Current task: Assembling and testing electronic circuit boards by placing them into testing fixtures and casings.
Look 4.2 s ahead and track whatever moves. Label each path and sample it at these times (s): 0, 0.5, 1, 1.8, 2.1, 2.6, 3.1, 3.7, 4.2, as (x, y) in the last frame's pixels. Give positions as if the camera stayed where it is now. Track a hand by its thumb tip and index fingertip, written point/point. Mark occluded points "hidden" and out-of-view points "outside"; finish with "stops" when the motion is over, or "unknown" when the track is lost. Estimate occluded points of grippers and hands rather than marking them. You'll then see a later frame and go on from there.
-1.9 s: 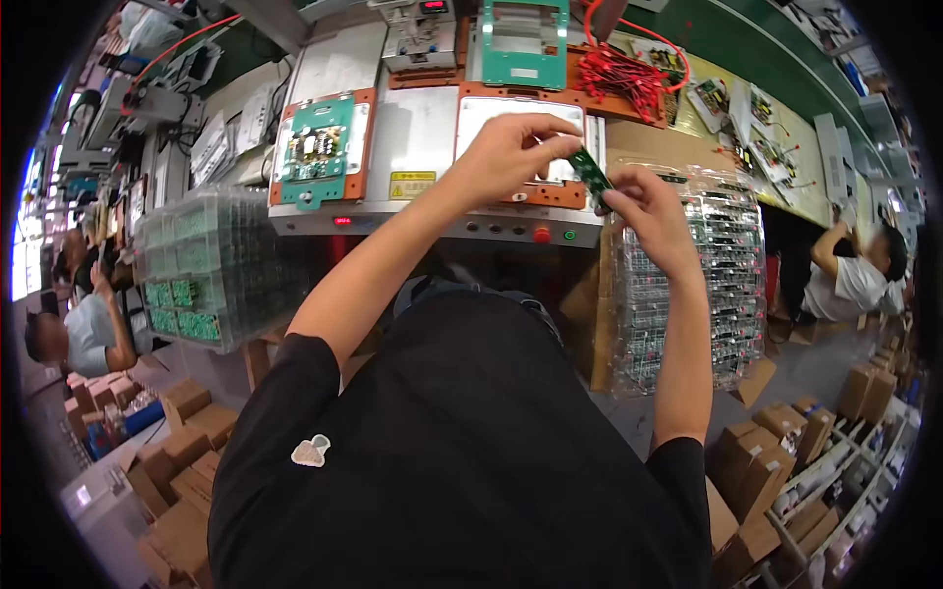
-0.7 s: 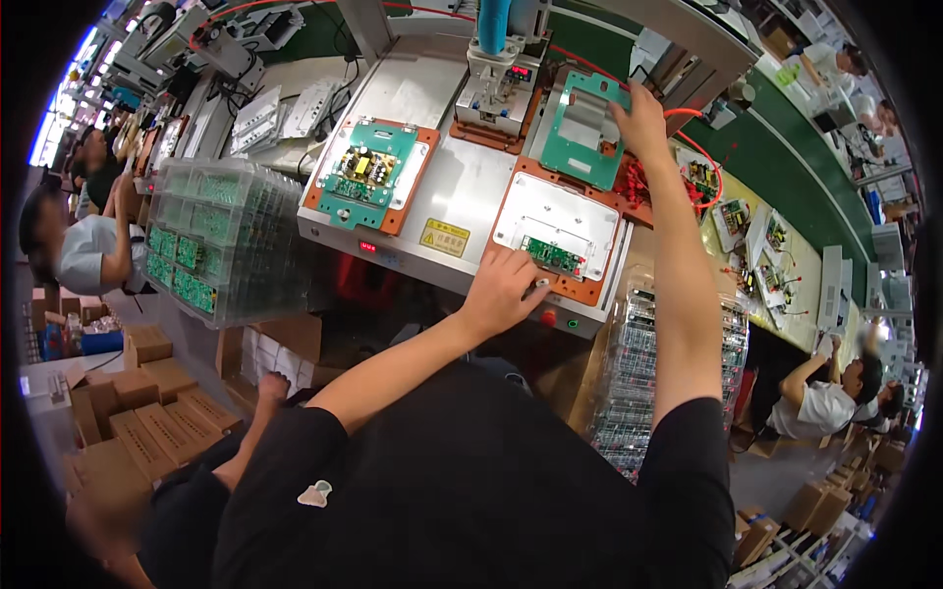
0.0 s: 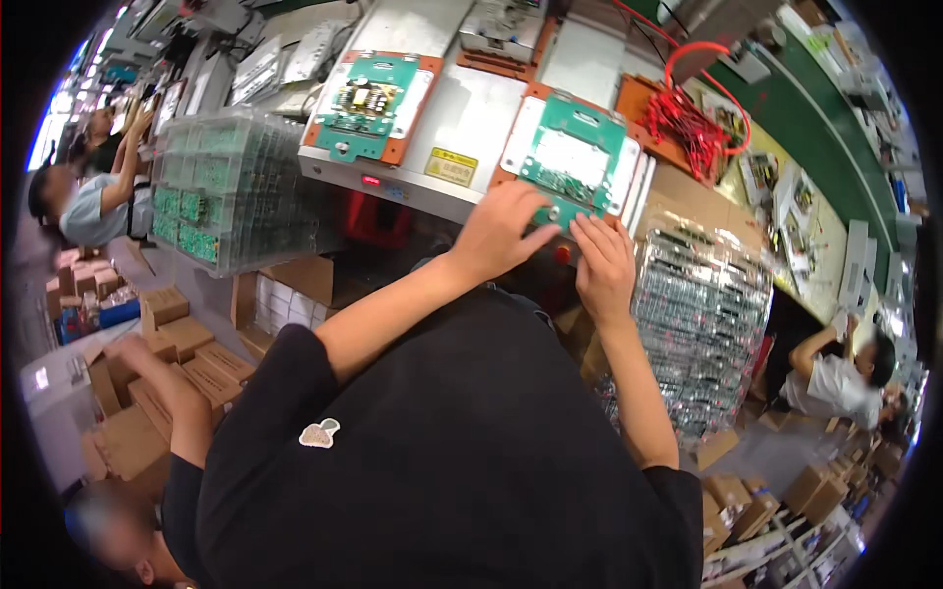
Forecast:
power board with yellow transformer: hidden hidden (239, 190) (551, 282) (590, 203) (593, 182) (640, 109) stops
left hand: (550, 228)/(543, 217) (516, 161)/(522, 144) (243, 194)/(236, 183) (599, 252)/(619, 236) (560, 163)/(567, 134) (569, 191)/(578, 169) (549, 238)/(548, 199) (510, 240)/(514, 209) (315, 83)/(323, 79)
right hand: (589, 251)/(578, 230) (651, 226)/(638, 210) (600, 185)/(581, 176) (603, 287)/(586, 246) (607, 243)/(617, 210) (602, 202)/(610, 172) (686, 246)/(687, 232) (644, 268)/(645, 256) (635, 254)/(633, 242)

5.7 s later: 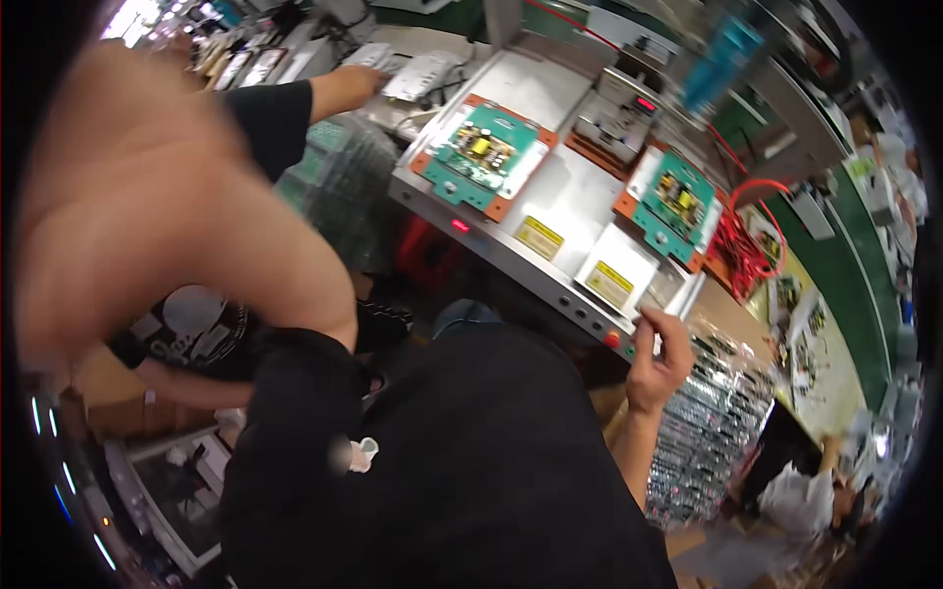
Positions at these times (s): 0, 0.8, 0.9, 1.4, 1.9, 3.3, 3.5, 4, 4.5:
green hinged fixture lid: (476, 156) (464, 179) (464, 182) (503, 71) (531, 81) stops
white casing with mounted circuit boards: (482, 149) (482, 149) (482, 149) (482, 149) (436, 178) (530, 246) (549, 233) (561, 226) (546, 251)
red and black wire with connector: hidden hidden hidden hidden hidden (732, 255) (702, 269) (634, 269) (611, 255)
left hand: (158, 153)/(154, 152) (457, 228)/(445, 218) (453, 240)/(442, 224) (518, 37)/(524, 23) (382, 258)/(400, 240) (488, 261)/(488, 220) (509, 255)/(511, 210) (533, 281)/(524, 225) (520, 305)/(532, 256)
right hand: (648, 321)/(646, 310) (574, 315)/(568, 302) (578, 314)/(570, 300) (523, 176)/(518, 165) (485, 174)/(488, 166) (735, 241)/(740, 220) (709, 256)/(703, 234) (641, 273)/(631, 282) (609, 257)/(607, 272)

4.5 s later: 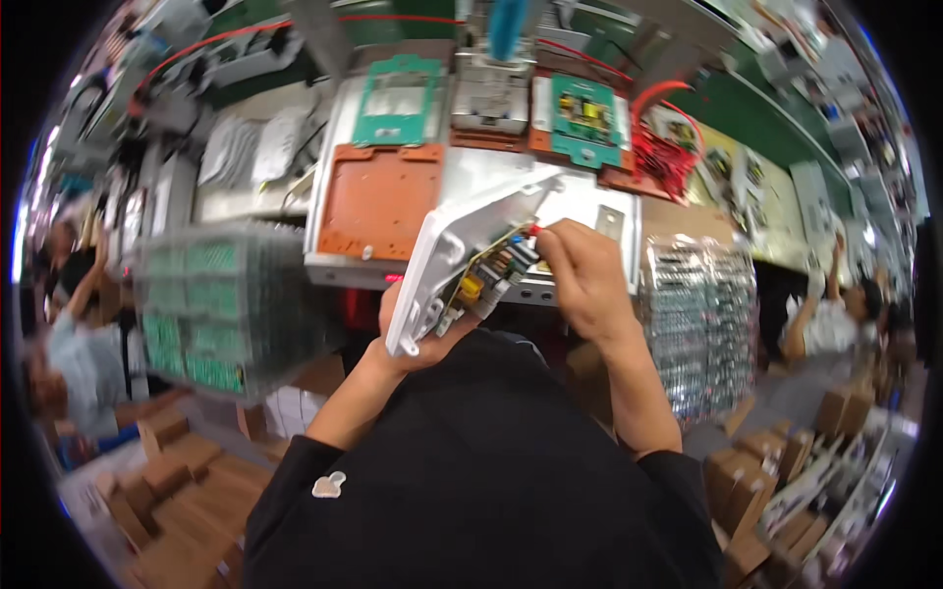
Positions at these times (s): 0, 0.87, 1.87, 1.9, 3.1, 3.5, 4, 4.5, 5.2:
white casing with mounted circuit boards: (471, 259) (746, 232) hidden hidden hidden hidden hidden hidden hidden
white plastic casing: hidden hidden hidden hidden (377, 213) (405, 217) (402, 200) stops
narrow green circuit board: hidden hidden hidden hidden hidden hidden hidden (483, 250) (453, 218)
left hand: (472, 315)/(462, 266) (564, 330)/(574, 310) (205, 218)/(198, 213) (198, 233)/(191, 228) (409, 289)/(429, 248) (372, 266)/(385, 243) (344, 244)/(352, 219) (454, 244)/(462, 214) (428, 231)/(431, 220)
right hand: (536, 236)/(540, 250) (774, 252)/(783, 248) (738, 203)/(737, 198) (733, 203)/(731, 195) (630, 301)/(627, 287) (628, 322)/(628, 310) (669, 275)/(668, 271) (506, 218)/(500, 229) (477, 223)/(475, 204)

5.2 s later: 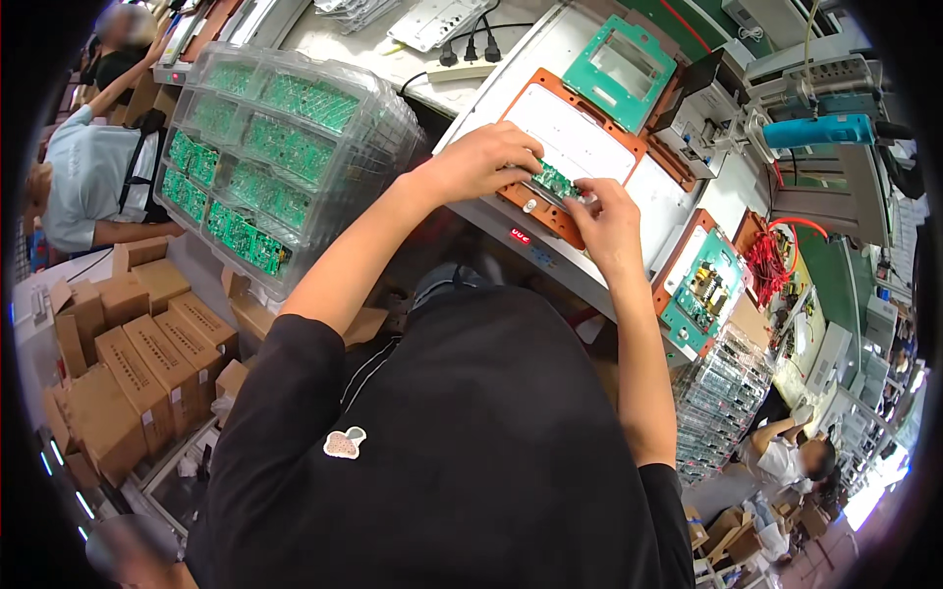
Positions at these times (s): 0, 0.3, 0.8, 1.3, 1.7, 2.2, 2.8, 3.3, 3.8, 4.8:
green hinged fixture lid: (620, 72) (620, 72) (634, 50) (623, 79) (617, 79) (559, 145) (555, 149) stops
left hand: (523, 177)/(532, 169) (520, 195)/(519, 174) (549, 201)/(546, 170) (544, 189)/(548, 161) (542, 182)/(540, 152) (547, 192)/(532, 182) (512, 196)/(507, 180) (532, 191)/(528, 169) (540, 205)/(519, 158) (514, 204)/(492, 160)
right hand: (571, 198)/(579, 181) (624, 129)/(632, 114) (675, 28)/(690, 10) (649, 78)/(654, 52) (648, 80)/(652, 58) (586, 190)/(578, 161) (563, 212)/(558, 171) (571, 208)/(567, 186) (576, 210)/(573, 193) (570, 212)/(565, 199)

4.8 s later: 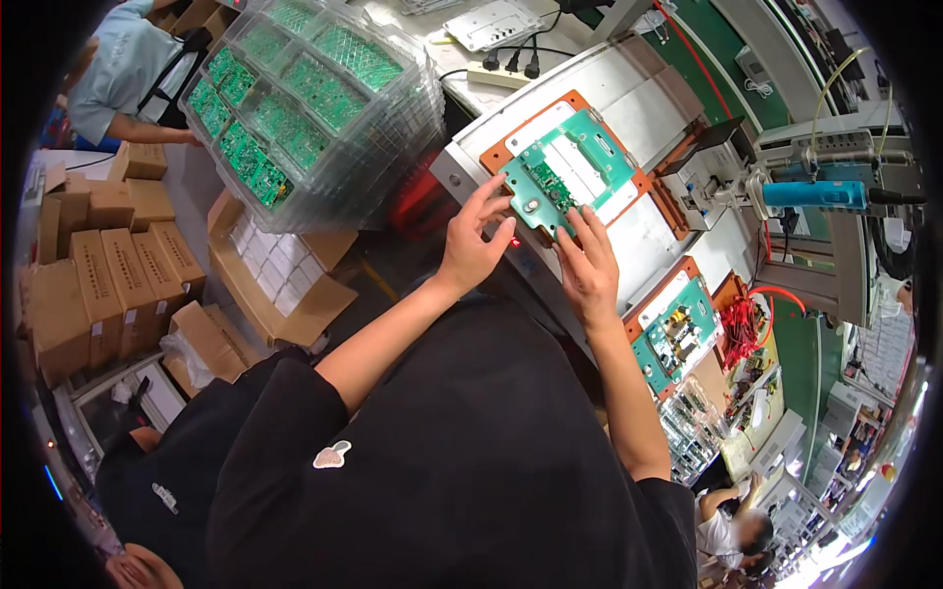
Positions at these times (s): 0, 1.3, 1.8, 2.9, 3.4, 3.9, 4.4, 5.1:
green hinged fixture lid: (676, 336) (676, 336) (676, 336) (676, 336) (676, 336) (676, 336) (651, 334) (721, 323)
green hinged fixture lid: (564, 172) (635, 165) stops
power board with yellow transformer: hidden (233, 103) (258, 77) (576, 181) (644, 161) stops
left hand: (511, 223)/(502, 176) (421, 101)/(421, 82) (275, 87)/(262, 65) (538, 185)/(546, 170) (507, 179)/(516, 158) (390, 169)/(395, 139) (369, 147)/(372, 115) (445, 212)/(462, 197)
right hand: (562, 245)/(561, 230) (623, 246)/(616, 229) (604, 242)/(596, 230) (555, 210)/(573, 187) (573, 217)/(594, 191) (597, 343)/(604, 332) (588, 353)/(594, 353) (713, 311)/(726, 310)

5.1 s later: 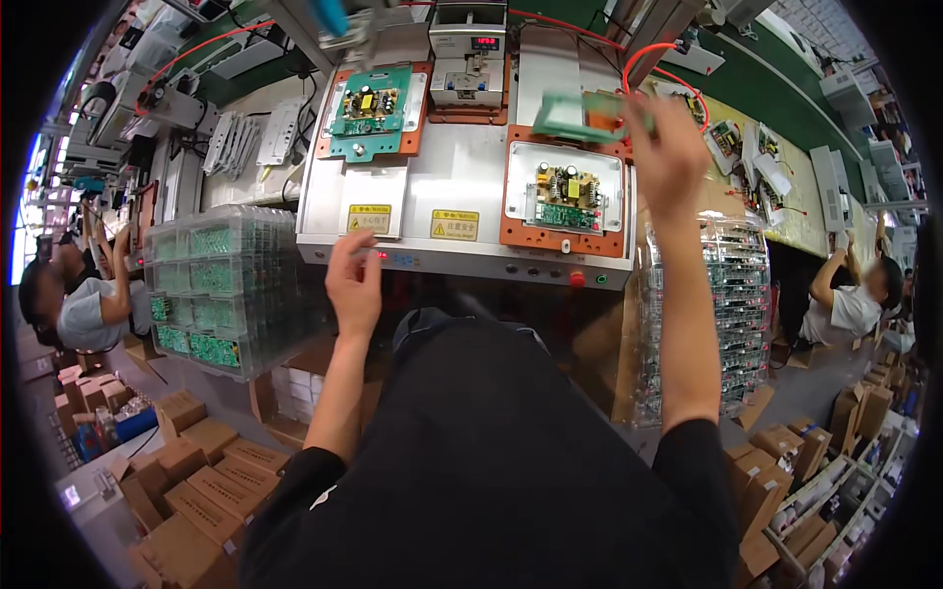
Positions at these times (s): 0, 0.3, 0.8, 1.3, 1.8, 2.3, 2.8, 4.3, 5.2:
narrow green circuit board: (566, 216) (566, 216) (463, 271) (439, 309) (442, 267) (457, 266) (448, 268) hidden hidden
green hinged fixture lid: (586, 118) (560, 82) stops
power board with yellow transformer: (569, 187) (569, 187) (501, 238) (467, 267) (462, 227) (460, 225) (448, 234) hidden hidden
white plastic casing: (564, 188) (564, 188) (498, 227) (466, 255) (462, 212) (441, 192) (431, 203) hidden hidden
red and black wire with connector: hidden hidden hidden (618, 128) (592, 212) (552, 237) (544, 240) hidden hidden
left hand: (373, 251)/(372, 232) (406, 273)/(411, 263) (466, 280)/(469, 239) (436, 285)/(426, 249) (449, 246)/(442, 209) (475, 256)/(464, 211) (475, 271)/(469, 229) (436, 275)/(440, 250) (244, 165)/(242, 166)
right hand: (631, 120)/(637, 107) (583, 120)/(579, 114) (531, 186)/(535, 181) (623, 147)/(623, 139) (602, 201)/(594, 187) (560, 247)/(560, 233) (553, 251)/(554, 235) (692, 159)/(704, 151) (787, 343)/(785, 331)

